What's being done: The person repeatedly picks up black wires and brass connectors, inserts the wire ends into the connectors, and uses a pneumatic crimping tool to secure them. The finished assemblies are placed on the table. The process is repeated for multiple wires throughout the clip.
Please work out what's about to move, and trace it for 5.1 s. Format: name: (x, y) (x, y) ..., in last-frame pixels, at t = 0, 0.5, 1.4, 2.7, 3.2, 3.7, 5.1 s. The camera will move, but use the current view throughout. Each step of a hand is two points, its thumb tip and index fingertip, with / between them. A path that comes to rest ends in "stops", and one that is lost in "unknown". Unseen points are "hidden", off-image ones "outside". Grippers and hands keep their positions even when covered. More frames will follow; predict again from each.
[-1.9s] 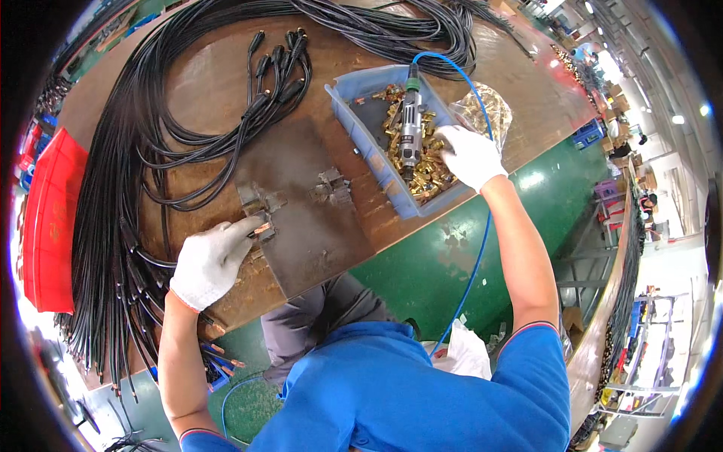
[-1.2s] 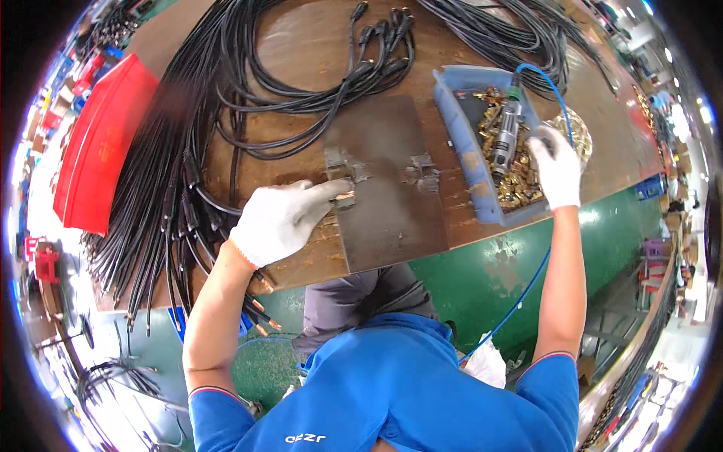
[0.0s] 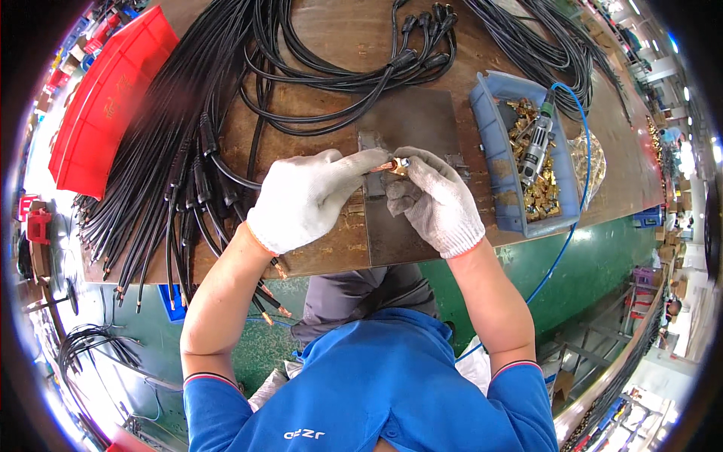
pneumatic tool with blue hose: (538, 141) (538, 141) (538, 141) (548, 139) (574, 160) (489, 96) (421, 95)
brass connector: (399, 165) (391, 172) (369, 161) (381, 161) stops
left hand: (348, 185)/(377, 154) (352, 189)/(371, 166) (346, 172)/(350, 159) (355, 166)/(359, 154) (354, 167)/(356, 155) (346, 169)/(352, 156) (346, 166)/(356, 153)
right hand: (419, 161)/(397, 154) (404, 168)/(393, 165) (383, 162)/(381, 152) (530, 136)/(550, 118) (572, 143)/(568, 132) (478, 79)/(471, 50) (368, 116)/(371, 87)

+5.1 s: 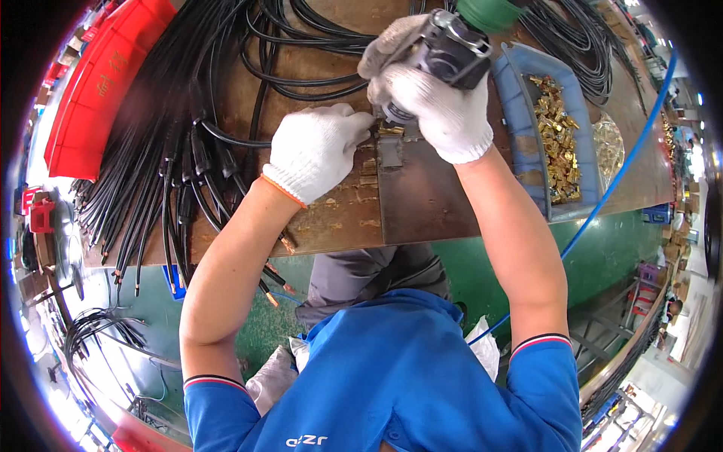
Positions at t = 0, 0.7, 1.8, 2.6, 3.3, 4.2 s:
pneumatic tool with blue hose: (446, 56) (593, 107) (572, 131) stops
black cable with sleeve: (249, 144) (235, 147) (254, 148) (334, 134) (341, 178) (378, 176)
brass connector: (391, 130) (393, 136) (414, 144) (449, 131) (413, 189) (402, 176)
left hand: (357, 135)/(369, 120) (364, 144)/(369, 126) (388, 159)/(384, 145) (311, 156)/(316, 114) (345, 202)/(351, 151) (364, 196)/(377, 153)
right hand: (386, 76)/(389, 44) (588, 75)/(588, 83) (426, 137)/(410, 133) (459, 136)/(439, 118) (418, 210)/(429, 183) (420, 186)/(419, 168)

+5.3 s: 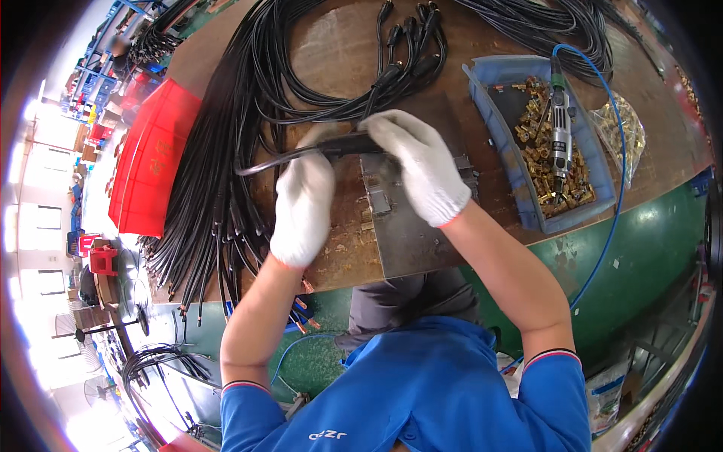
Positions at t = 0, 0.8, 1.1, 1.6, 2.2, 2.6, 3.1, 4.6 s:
black cable with sleeve: (311, 151) (314, 76) (313, 93) (296, 193) (303, 208) (276, 217) stops
brass connector: hidden hidden hidden (379, 190) (365, 215) hidden hidden hidden
black cable with sleeve: hidden hidden hidden hidden hidden hidden (261, 205) (272, 180)
left hand: (322, 148)/(329, 139) (367, 93)/(378, 101) (366, 101)/(374, 106) (287, 158)/(341, 156) (307, 182)/(362, 166) (260, 256)/(263, 243) (293, 246)/(290, 223) (352, 208)/(354, 194)
right hand: (373, 128)/(359, 135) (354, 82)/(349, 95) (348, 98)/(346, 111) (362, 216)/(360, 161) (350, 231)/(343, 201) (363, 206)/(359, 196) (320, 253)/(333, 245) (374, 189)/(384, 210)

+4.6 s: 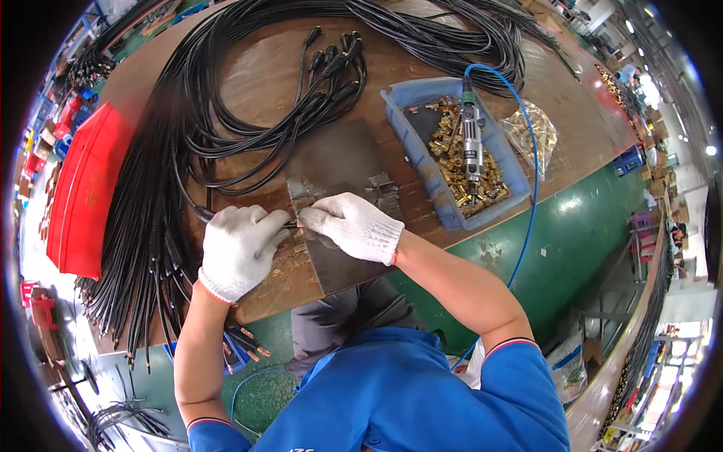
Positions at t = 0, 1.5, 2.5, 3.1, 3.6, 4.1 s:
brass connector: hidden (332, 185) (322, 199) (307, 205) stops
left hand: (281, 235)/(281, 221) (278, 222)/(295, 190) (281, 227)/(300, 197) (290, 219)/(289, 208) stops
right hand: (300, 215)/(311, 234) (346, 178)/(332, 171) (332, 187)/(322, 188) (317, 200)/(318, 195) (309, 197)/(311, 188) (312, 198)/(311, 190)

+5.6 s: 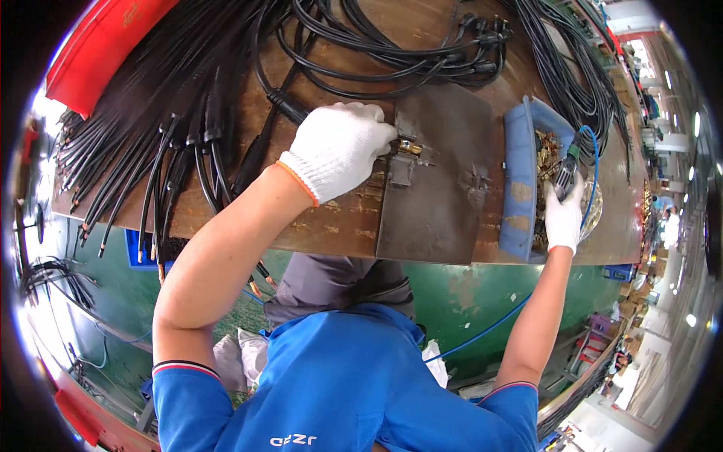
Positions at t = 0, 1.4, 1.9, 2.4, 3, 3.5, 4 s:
pneumatic tool with blue hose: (566, 176) (520, 102) (492, 101) (506, 105) (572, 173) (564, 184) (564, 184)
black cable with sleeve: (287, 106) (281, 104) (282, 104) (278, 102) (278, 98) (289, 92) (298, 89)
brass connector: (410, 147) (403, 147) (400, 150) (399, 145) (410, 149) (427, 152) (434, 156)
left hand: (376, 146)/(384, 136) (375, 146)/(382, 134) (374, 144)/(380, 136) (371, 142)/(380, 130) (384, 147)/(392, 135) (397, 150)/(403, 136) (393, 161)/(404, 142)
right hand: (549, 184)/(576, 171) (457, 106)/(478, 66) (411, 102)/(440, 78) (442, 86)/(454, 67) (571, 147)/(574, 154) (503, 145)/(497, 130) (450, 151)/(431, 146)

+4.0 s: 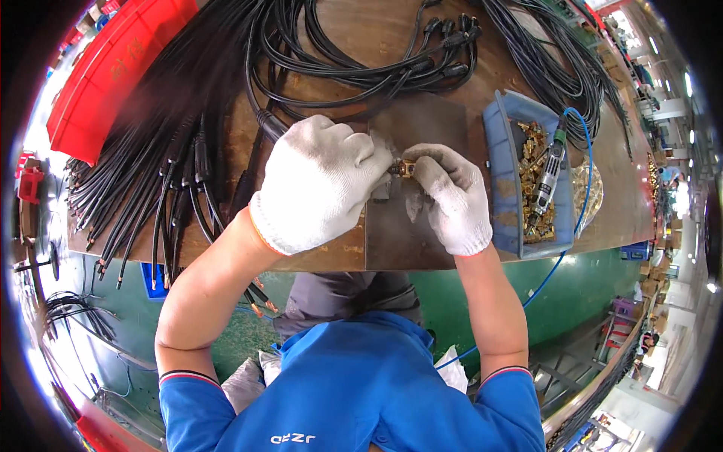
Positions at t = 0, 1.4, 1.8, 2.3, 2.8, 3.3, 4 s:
black cable with sleeve: (272, 125) (330, 162) (344, 169) (346, 125) (295, 30) (350, 38) (314, 121)
brass connector: (406, 168) (372, 166) (379, 171) (401, 122) (396, 102) (393, 117) (389, 139)
left hand: (367, 179)/(375, 160) (350, 186)/(359, 138) (348, 188)/(360, 146) (352, 135)/(411, 68) outside/(403, 38) (405, 82)/(413, 92) (305, 70)/(350, 103)
right hand: (420, 161)/(403, 159) (385, 178)/(388, 162) (386, 181)/(392, 167) (374, 115)/(380, 105) (404, 75)/(391, 78) (414, 59)/(381, 68) (398, 135)/(397, 108)

